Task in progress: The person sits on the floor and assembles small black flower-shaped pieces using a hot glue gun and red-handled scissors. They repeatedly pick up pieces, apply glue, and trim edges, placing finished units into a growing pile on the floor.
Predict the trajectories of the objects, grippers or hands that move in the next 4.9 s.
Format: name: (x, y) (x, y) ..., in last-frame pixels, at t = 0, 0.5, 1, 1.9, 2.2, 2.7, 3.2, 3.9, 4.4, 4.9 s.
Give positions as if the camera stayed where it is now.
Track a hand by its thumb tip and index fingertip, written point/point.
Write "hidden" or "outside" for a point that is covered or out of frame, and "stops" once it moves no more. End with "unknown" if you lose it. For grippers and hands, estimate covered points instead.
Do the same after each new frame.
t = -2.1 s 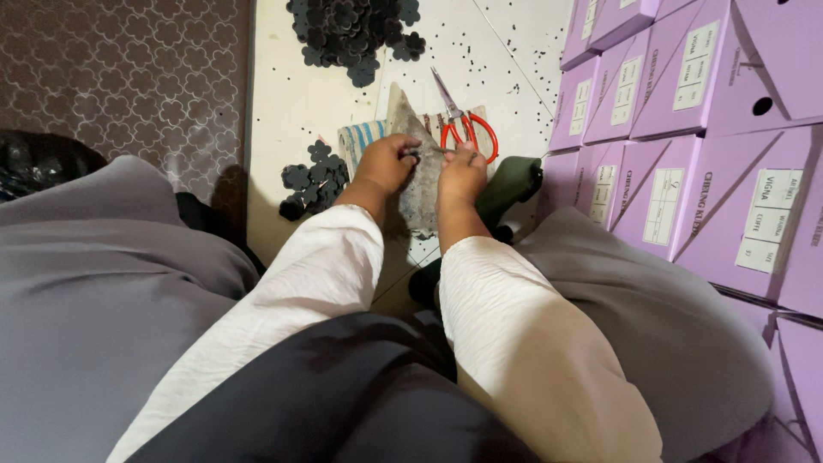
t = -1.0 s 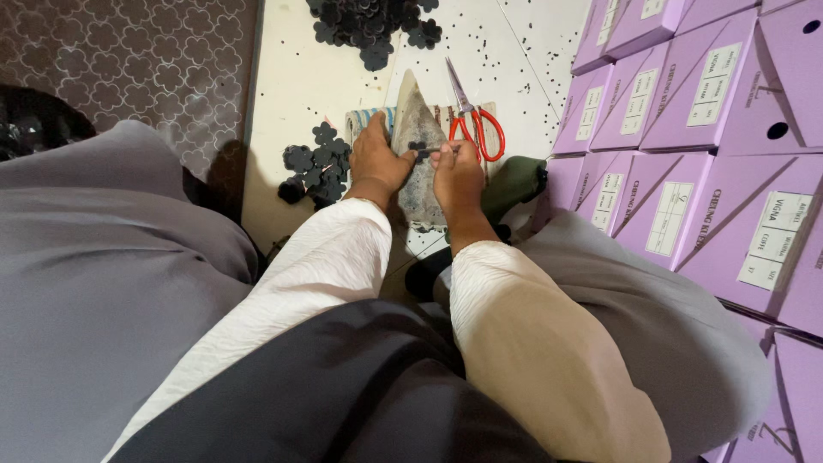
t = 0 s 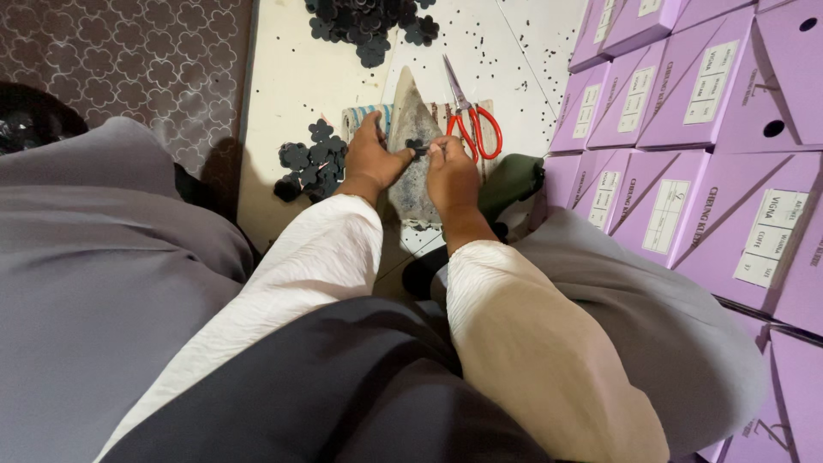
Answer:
green plastic shoe last: (509, 183) (509, 183) (509, 183) (509, 183) (509, 183) (504, 185) (462, 112) (493, 79) (482, 79) (489, 75)
left hand: (408, 154)/(376, 114) (414, 152)/(374, 116) (399, 155)/(386, 114) (423, 148)/(417, 149) stops
right hand: (434, 147)/(435, 144) (434, 150)/(435, 146) (432, 152)/(432, 148) (425, 144)/(443, 131) (429, 148)/(508, 132) (490, 164)/(515, 189) (440, 153)/(485, 117) (454, 141)/(516, 114) (447, 143)/(497, 110) (450, 140)/(501, 116)

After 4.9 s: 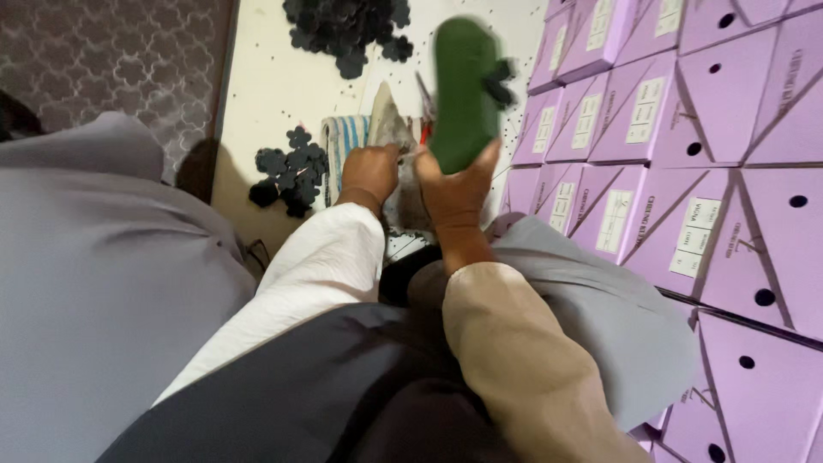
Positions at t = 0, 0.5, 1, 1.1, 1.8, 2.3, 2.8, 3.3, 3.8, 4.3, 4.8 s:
black flower-shaped piece: hidden hidden hidden hidden hidden (383, 114) (389, 112) (384, 116) (391, 109) (396, 111) (403, 111)
thin metal punch rod: (403, 150) (403, 151) (402, 152) (401, 153) (403, 146) (397, 127) (401, 130) (398, 131) (399, 128) (401, 128) (407, 127)
green plastic shoe last: (464, 96) (462, 93) (475, 163) (479, 188) stops
left hand: (393, 160)/(393, 160) (391, 162)/(394, 158) (391, 160)/(391, 160) (394, 158)/(393, 156) (397, 153)/(393, 151) (381, 120)/(374, 115) (388, 123)/(381, 117) (387, 124)/(384, 112) (385, 112)/(384, 107) (388, 114)/(387, 109) (396, 120)/(392, 110)
right hand: (425, 153)/(470, 133) (423, 153)/(468, 132) (439, 176)/(453, 178) (448, 170)/(457, 180) (402, 150)/(410, 136) (410, 139)/(413, 135) (409, 146)/(412, 149) (410, 145)/(414, 146) (403, 145)/(408, 147) (409, 137)/(403, 147) (416, 136)/(402, 153)

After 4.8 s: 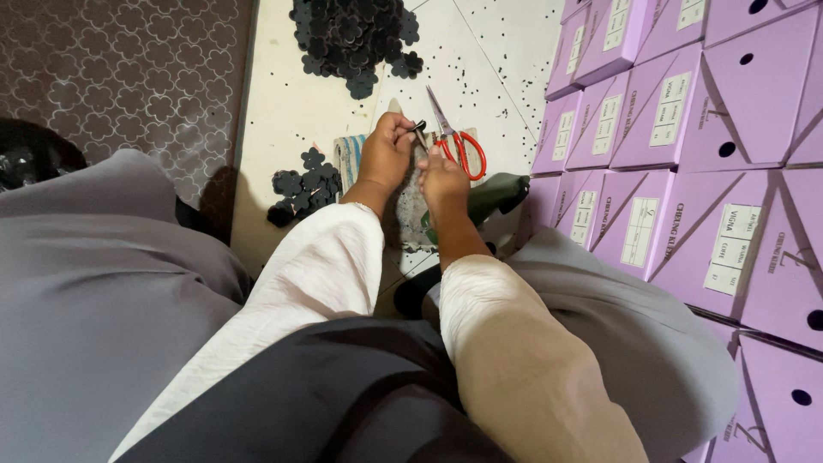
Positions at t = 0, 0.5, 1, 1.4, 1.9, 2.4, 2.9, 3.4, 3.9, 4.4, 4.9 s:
black flower-shaped piece: (418, 126) (412, 120) (380, 102) (384, 118) (420, 138) (420, 142) (396, 147) (376, 132) (374, 132) (389, 113) (437, 66)
thin metal punch rod: (423, 141) (416, 137) (429, 158) (429, 163) (468, 147) (470, 152) (451, 147) (426, 164) (401, 182) (401, 182) hidden
red-handled scissors: (450, 135) (450, 135) (450, 135) (450, 135) (450, 135) (450, 135) (450, 135) (450, 135) (450, 135) (443, 150) (497, 82)
left hand: (411, 136)/(407, 126) (407, 127)/(397, 113) (384, 110)/(373, 94) (386, 120)/(388, 119) (414, 139)/(410, 151) (413, 140)/(407, 150) (398, 146)/(386, 148) (374, 137)/(366, 129) (370, 135)/(368, 127) (390, 126)/(384, 105) (432, 73)/(435, 64)
right hand: (433, 150)/(420, 167) (415, 151)/(417, 152) (434, 159)/(417, 168) (436, 168)/(420, 174) (427, 149)/(444, 150) (421, 151)/(441, 153) (398, 147)/(417, 156) (401, 173)/(417, 173) (414, 161)/(425, 176) (449, 174)/(454, 157) (478, 97)/(499, 90)

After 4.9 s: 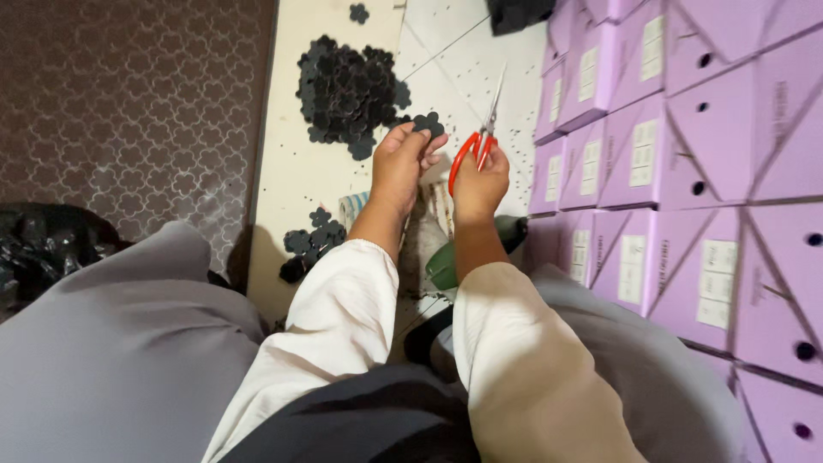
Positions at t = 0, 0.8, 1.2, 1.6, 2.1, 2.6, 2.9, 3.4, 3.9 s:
black flower-shaped piece: (428, 126) (584, 119) (600, 150) (604, 133) (587, 138) (598, 139) (565, 85) (581, 102) (586, 103)
red-handled scissors: (485, 135) (703, 109) (714, 117) (711, 105) (682, 107) (691, 105) (661, 104) (645, 108) (676, 95)
left hand: (424, 133)/(427, 124) (590, 132)/(575, 118) (606, 167)/(599, 151) (602, 151)/(604, 141) (579, 136)/(585, 140) (591, 149)/(598, 137) (554, 105)/(555, 94) (571, 129)/(574, 112) (571, 114)/(577, 112)
right hand: (470, 147)/(490, 140) (627, 118)/(652, 100) (638, 127)/(661, 110) (636, 120)/(651, 103) (617, 124)/(624, 106) (628, 116)/(633, 102) (601, 113)/(623, 106) (588, 115)/(627, 93) (610, 109)/(636, 92)

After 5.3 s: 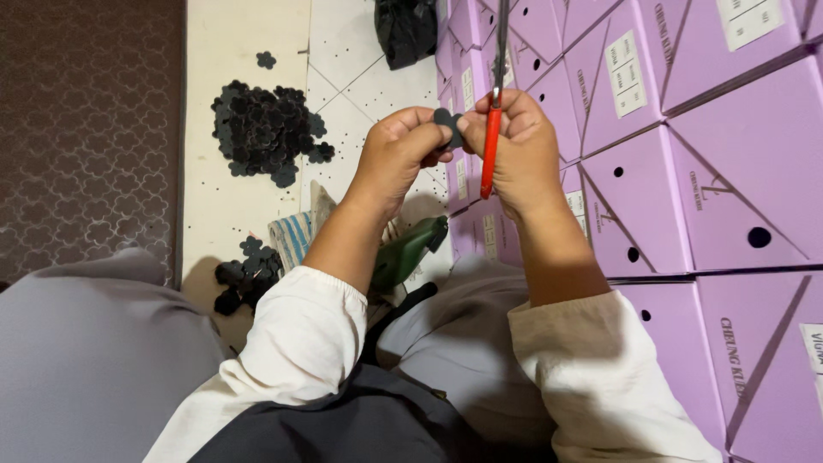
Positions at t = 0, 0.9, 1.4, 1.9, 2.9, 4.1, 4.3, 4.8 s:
black flower-shaped piece: (447, 127) (454, 127) (462, 109) (449, 114) (379, 77) (398, 91) stops
red-handled scissors: (496, 107) (498, 105) (513, 90) (503, 94) (446, 124) (449, 117) stops
left hand: (444, 126)/(452, 128) (443, 116)/(454, 127) (451, 126)/(459, 119) (450, 126)/(454, 120) (382, 78)/(386, 83) (391, 91)/(401, 92) stops
right hand: (467, 120)/(481, 106) (465, 123)/(483, 103) (474, 109)/(495, 98) (468, 112)/(482, 105) (424, 165)/(462, 118) (422, 150)/(471, 122) (424, 149)/(471, 120) (427, 142)/(466, 119)

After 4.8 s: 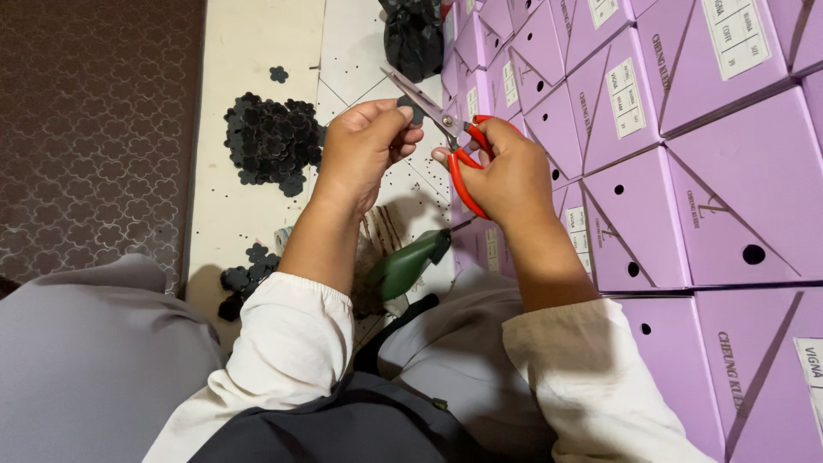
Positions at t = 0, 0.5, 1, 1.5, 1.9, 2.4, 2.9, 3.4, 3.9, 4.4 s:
black flower-shaped piece: (410, 111) (437, 115) (458, 133) (408, 162) (444, 150) (450, 154) (404, 165) (316, 195) (286, 205) (289, 191)
red-handled scissors: (455, 131) (515, 116) (514, 116) (508, 122) (504, 124) (503, 128) (454, 167) (391, 203) (393, 232) (384, 232)
left hand: (405, 109)/(410, 111) (424, 121)/(431, 119) (454, 150)/(448, 129) (405, 166)/(401, 160) (433, 165)/(428, 164) (433, 163)/(427, 149) (396, 163)/(392, 156) (314, 200)/(311, 196) (280, 201)/(271, 199) (292, 198)/(279, 179)
right hand: (434, 158)/(472, 138) (485, 124)/(478, 135) (474, 141)/(493, 133) (471, 142)/(487, 144) (469, 140)/(480, 142) (470, 150)/(484, 140) (448, 183)/(454, 173) (393, 223)/(404, 202) (399, 242)/(404, 239) (394, 245)/(397, 239)

